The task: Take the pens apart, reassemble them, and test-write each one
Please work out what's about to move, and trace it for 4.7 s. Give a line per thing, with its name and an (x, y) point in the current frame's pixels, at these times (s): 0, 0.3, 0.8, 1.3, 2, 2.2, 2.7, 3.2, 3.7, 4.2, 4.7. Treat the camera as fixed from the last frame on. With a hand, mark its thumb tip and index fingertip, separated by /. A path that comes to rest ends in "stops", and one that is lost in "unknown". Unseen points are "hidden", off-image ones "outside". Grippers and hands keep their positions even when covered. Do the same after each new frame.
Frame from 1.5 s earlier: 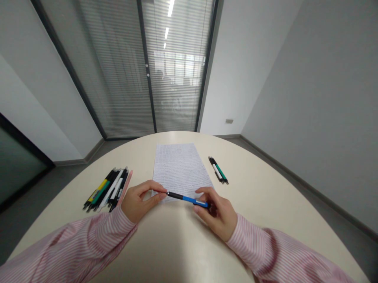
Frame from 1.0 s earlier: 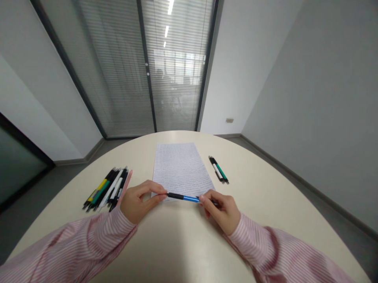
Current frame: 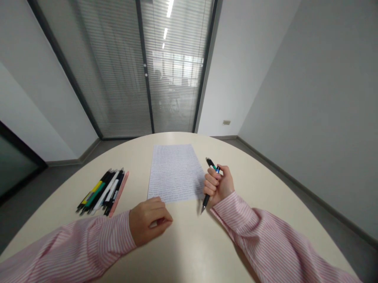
blue pen with black grip: (210, 189) (210, 186) (202, 181) (208, 192) (203, 188) (204, 187) (208, 192) (203, 188) stops
left hand: (169, 219)/(170, 225) (169, 216)/(177, 211) (167, 212)/(177, 205) stops
right hand: (218, 162)/(220, 179) (206, 167)/(201, 161) (190, 180)/(195, 180) (185, 190)/(191, 191) (184, 193)/(194, 196) (185, 191)/(195, 196) (185, 192)/(193, 194) (185, 192)/(194, 197) (186, 191)/(195, 196) stops

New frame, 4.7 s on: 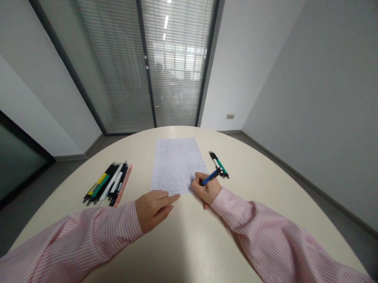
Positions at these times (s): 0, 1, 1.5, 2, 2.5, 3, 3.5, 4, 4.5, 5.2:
blue pen with black grip: (208, 179) (204, 189) (213, 198) (240, 154) (226, 163) stops
pink pen barrel: (124, 185) (124, 185) (124, 185) (124, 185) (124, 185) (124, 185) (124, 185) (119, 199) (140, 172) (170, 185)
left hand: (170, 206)/(180, 196) (170, 205)/(180, 197) (168, 206)/(179, 198) (168, 206)/(179, 197) (169, 206)/(179, 197) (169, 207)/(179, 198) (177, 234)/(171, 239) (132, 166)/(126, 168) (143, 170)/(135, 175) (152, 171)/(155, 171)
right hand: (191, 184)/(201, 188) (219, 161)/(200, 173) (216, 160)/(208, 179) (240, 159)/(244, 159) (231, 165)/(234, 167) (220, 173)/(221, 180) (184, 237)/(190, 241) (184, 238)/(190, 242) (184, 238)/(189, 241) (185, 223)/(183, 209)

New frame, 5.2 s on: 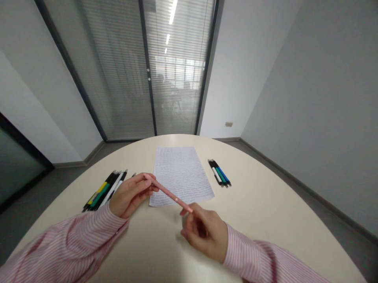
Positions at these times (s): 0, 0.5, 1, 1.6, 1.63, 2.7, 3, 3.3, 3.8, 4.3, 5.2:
pink pen barrel: (169, 194) (188, 194) (189, 200) (189, 199) (189, 199) (189, 202) stops
left hand: (153, 181)/(155, 181) (165, 199)/(165, 193) (165, 207)/(166, 208) (164, 206)/(166, 207) (164, 206)/(166, 207) (163, 206)/(163, 217) (165, 210)/(165, 211) (165, 209)/(165, 211) (164, 207)/(162, 217) (165, 209)/(163, 212) (163, 206)/(160, 220)
right hand: (183, 233)/(181, 219) (203, 194)/(202, 191) (207, 194)/(203, 198) (205, 193)/(202, 195) (205, 193)/(202, 195) (206, 196)/(204, 196) stops

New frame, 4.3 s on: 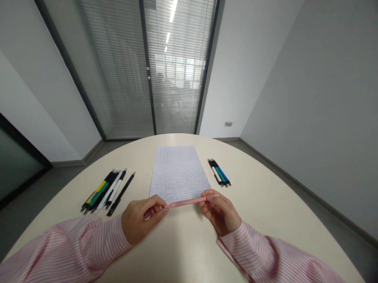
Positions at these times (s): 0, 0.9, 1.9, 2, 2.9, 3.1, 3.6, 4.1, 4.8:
pink pen barrel: (190, 202) (190, 202) (192, 204) (192, 204) (190, 204) (190, 203) (191, 202) (192, 200) (197, 189)
small metal pen spring: hidden hidden (168, 211) (168, 211) hidden hidden hidden (169, 206) (175, 181)
left hand: (164, 209)/(163, 212) (162, 206)/(159, 220) (160, 211)/(154, 222) (160, 212)/(153, 224) (166, 211)/(165, 212) (165, 208)/(167, 208) (164, 208)/(168, 197) (163, 207)/(167, 206) (163, 207)/(162, 208)

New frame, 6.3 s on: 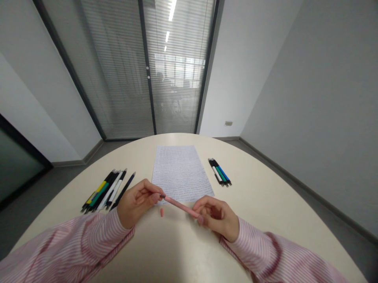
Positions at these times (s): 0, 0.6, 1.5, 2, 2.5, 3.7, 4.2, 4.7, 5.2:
pink pen barrel: (184, 208) (197, 198) (191, 205) (205, 184) (193, 210) (194, 219) (194, 219) (193, 208) (193, 198)
small metal pen spring: (161, 196) (168, 204) (171, 213) stops
thin pen ink refill: hidden (178, 182) (165, 195) (176, 212) (179, 219) (179, 222) (179, 222) (179, 222) (179, 218)
left hand: (159, 194)/(156, 194) (163, 211)/(166, 213) (155, 192)/(155, 191) (161, 247)/(175, 239) (176, 259)/(183, 251) unknown
right hand: (196, 219)/(195, 213) (205, 210)/(205, 203) (205, 213)/(204, 209) (217, 195)/(219, 196) (198, 211)/(197, 211) unknown

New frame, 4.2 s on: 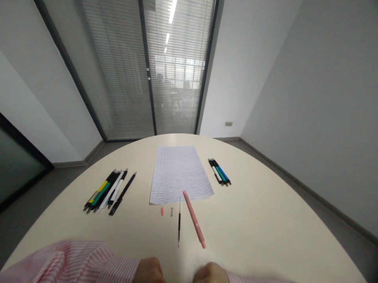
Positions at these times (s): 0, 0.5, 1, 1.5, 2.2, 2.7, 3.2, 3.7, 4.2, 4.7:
pink pen barrel: (194, 219) (193, 208) (193, 198) (191, 205) (189, 209) (188, 211) (189, 209) (189, 206) stops
small metal pen spring: (172, 211) (172, 211) (172, 211) (172, 211) (172, 211) (172, 211) (172, 211) (170, 201) (164, 193) (166, 194)
thin pen ink refill: (180, 222) (180, 222) (179, 217) (143, 183) (163, 202) (166, 206) (169, 203) (171, 198) stops

